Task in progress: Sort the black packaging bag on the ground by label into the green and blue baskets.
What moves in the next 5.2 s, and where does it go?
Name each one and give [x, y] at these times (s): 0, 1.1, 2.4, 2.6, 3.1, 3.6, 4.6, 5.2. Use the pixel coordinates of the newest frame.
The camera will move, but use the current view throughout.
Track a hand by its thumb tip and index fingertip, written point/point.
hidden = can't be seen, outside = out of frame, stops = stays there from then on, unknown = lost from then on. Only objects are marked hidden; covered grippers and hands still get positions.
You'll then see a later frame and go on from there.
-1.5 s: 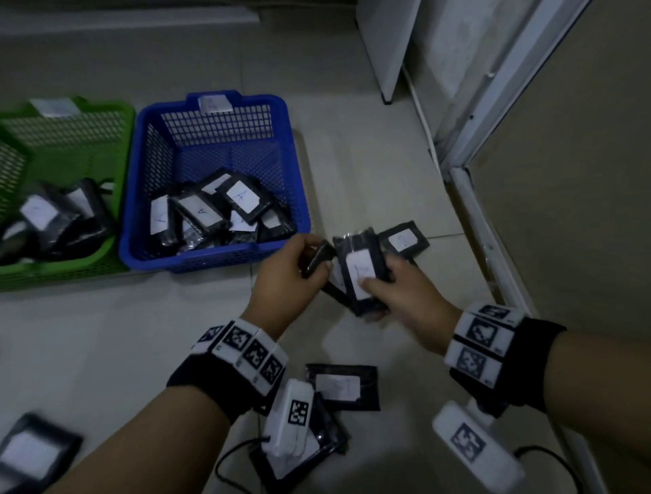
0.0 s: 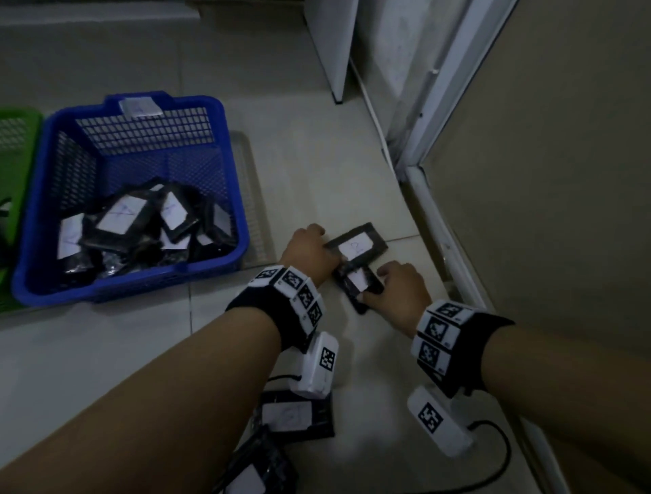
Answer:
small black bag labelled A: [359, 282] [144, 197] [148, 188] stops
black bag labelled B: [356, 245] [51, 188] outside stops
black bag labelled B: [293, 416] [293, 416] [293, 416] [285, 414] [265, 397] [118, 264] outside outside
black bag labelled A: [254, 474] [254, 474] [254, 474] [254, 474] [228, 444] [39, 271] hidden hidden
left hand: [341, 257]/[323, 235] [10, 218]/[5, 223] [51, 366]/[72, 347] [194, 436]/[199, 411] [218, 469]/[202, 451] outside outside outside
right hand: [357, 298]/[378, 277] [155, 217]/[144, 218] [238, 405]/[247, 359] [292, 427]/[288, 380] [277, 415]/[284, 389] [123, 281]/[141, 257] outside/[6, 223] outside

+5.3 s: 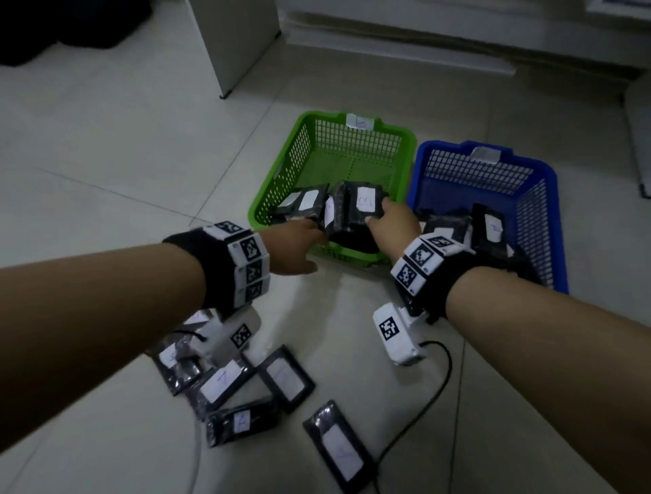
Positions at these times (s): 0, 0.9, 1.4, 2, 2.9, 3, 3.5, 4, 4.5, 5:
long black bag labelled A: [341, 448] [328, 456] [327, 374] [344, 205] [427, 213] stops
black bag labelled B: [286, 378] [285, 377] [291, 305] [307, 235] [368, 206] [372, 201] stops
long black bag labelled B: [211, 335] [211, 335] [211, 335] [211, 335] [211, 335] [211, 335] [211, 335] [219, 335] [261, 287] [284, 250]
narrow black bag labelled B: [233, 285] [233, 285] [233, 285] [233, 285] [233, 285] [233, 285] [233, 285] [233, 285] [229, 274] [248, 258]
left hand: [316, 265]/[325, 236] [270, 376]/[283, 353] [279, 301]/[285, 294] [288, 230]/[281, 216] [347, 218]/[343, 216] [339, 220]/[339, 218] [216, 300]/[222, 294] [198, 344]/[205, 320] [232, 293]/[231, 263] [244, 278]/[240, 243]
right hand: [369, 220]/[380, 210] [315, 447]/[324, 392] [323, 356]/[326, 345] [356, 218]/[367, 210] [433, 235]/[442, 226] [430, 241]/[432, 226] [282, 309]/[270, 299] [227, 346]/[232, 325] [270, 298]/[275, 287] [287, 265]/[291, 253]

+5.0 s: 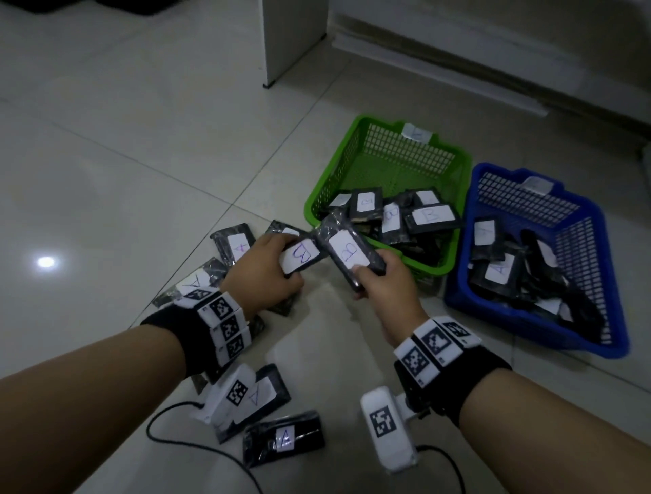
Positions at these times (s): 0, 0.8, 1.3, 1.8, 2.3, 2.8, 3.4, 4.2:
long black bag labelled B: [348, 251] [405, 204] [399, 204] [399, 204] hidden hidden hidden hidden
narrow black bag labelled B: [301, 255] [345, 203] stops
black bag with pink A label: [237, 245] [237, 245] [241, 248] [245, 238] [318, 202] [461, 212] [516, 260] [521, 259]
black bag labelled B: hidden hidden [263, 290] [268, 294] [395, 214] [397, 206] [399, 198] [399, 198]
left hand: [302, 276]/[298, 237] [327, 222]/[330, 210] [247, 257]/[213, 227] [249, 244]/[233, 230] [319, 199]/[314, 188] [463, 220]/[444, 194] [496, 280]/[495, 263] [210, 342]/[200, 297]
right hand: [353, 267]/[357, 255] [405, 231]/[422, 216] [275, 295]/[283, 274] [279, 301]/[288, 294] [401, 231]/[403, 229] [494, 270]/[491, 257] [497, 342]/[545, 298] [261, 352]/[267, 315]

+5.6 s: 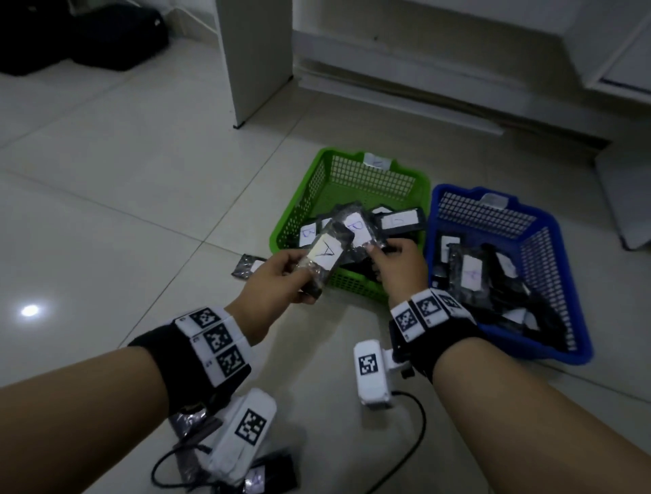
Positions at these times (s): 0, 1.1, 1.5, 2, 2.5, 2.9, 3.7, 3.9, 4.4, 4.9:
narrow black bag labelled A: [262, 477] [262, 477] [262, 477] [262, 477] [262, 477] [262, 477] [262, 477] [255, 482] [291, 384] [462, 241]
wide black bag labelled A: [222, 441] [222, 441] [222, 441] [222, 441] [222, 441] [222, 441] [222, 441] [224, 436] [257, 358] [418, 215]
shiny black bag labelled B: [356, 228] [338, 237] [338, 237] [338, 237] [338, 237] hidden hidden hidden hidden hidden
shiny black bag labelled A: [325, 253] [447, 252] [447, 252] [447, 252] [447, 252] [447, 252] [447, 252] [447, 252] [447, 252] hidden
small black bag labelled B: [250, 267] [250, 267] [250, 267] [248, 272] [266, 285] [348, 240] [334, 246] [334, 246] [334, 246] hidden
narrow black bag labelled B: [181, 408] [181, 408] [181, 408] [184, 399] [226, 320] [300, 239] [297, 231] [297, 231] [297, 231] hidden
left hand: [313, 268]/[314, 260] [383, 292]/[392, 288] [219, 372]/[225, 341] [177, 420]/[191, 370] [223, 315]/[215, 310] [292, 259]/[298, 238] [239, 389]/[246, 365] [210, 466]/[220, 411] [254, 368]/[244, 360] [414, 225]/[410, 208]
right hand: [369, 246]/[383, 244] [421, 356]/[432, 310] [291, 341]/[285, 300] [261, 295]/[253, 274] [273, 304]/[279, 282] [351, 259]/[355, 242] [283, 397]/[278, 371] outside/[259, 448] [298, 409]/[300, 375] [475, 260]/[467, 237]

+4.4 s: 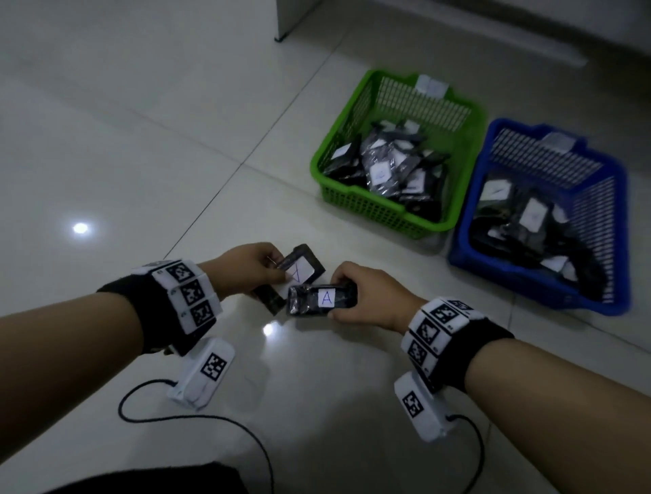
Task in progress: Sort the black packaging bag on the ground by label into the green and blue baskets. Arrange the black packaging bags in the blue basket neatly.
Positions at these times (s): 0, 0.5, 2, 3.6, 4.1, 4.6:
narrow black bag labelled A: [324, 297] [526, 172] [570, 200] [571, 187] [582, 181] [558, 184]
wide black bag labelled A: [295, 272] [479, 141] [506, 191] hidden [552, 185] [542, 186]
left hand: [292, 279]/[283, 271] [471, 150]/[470, 132] [547, 161]/[539, 165] unknown
right hand: [332, 316]/[335, 290] [533, 192]/[527, 169] [565, 236]/[572, 201] [573, 209]/[559, 203] [556, 208]/[548, 193] [559, 197]/[544, 178]

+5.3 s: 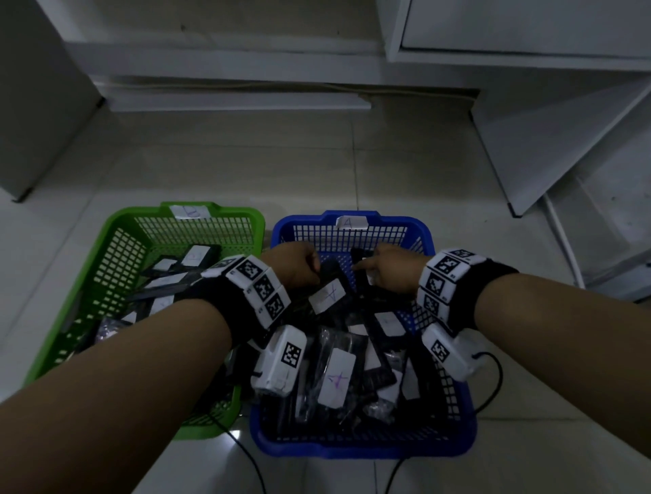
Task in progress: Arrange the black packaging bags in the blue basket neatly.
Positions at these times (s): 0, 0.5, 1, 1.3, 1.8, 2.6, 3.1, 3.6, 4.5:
narrow black bag labelled A: [365, 269] [364, 272] [362, 275] [365, 272] [367, 270] [373, 270] [398, 263] [398, 263] [370, 272]
wide black bag labelled A: [328, 295] [332, 261] [332, 267] [331, 269] [333, 268] [339, 269] [373, 267] [367, 261] [338, 260]
left hand: [315, 278]/[315, 270] [317, 263]/[320, 262] [326, 288]/[333, 278] [330, 293]/[333, 274] [323, 292]/[314, 273] [333, 290]/[322, 282] [320, 295]/[383, 291] [357, 266]/[347, 263] [321, 265]/[326, 251]
right hand: [366, 279]/[353, 267] [347, 265]/[352, 269] [363, 306]/[362, 266] [365, 303]/[362, 263] [377, 303]/[369, 278] [380, 306]/[386, 297] [387, 272]/[397, 272] [383, 269]/[397, 267] [378, 288]/[374, 286]

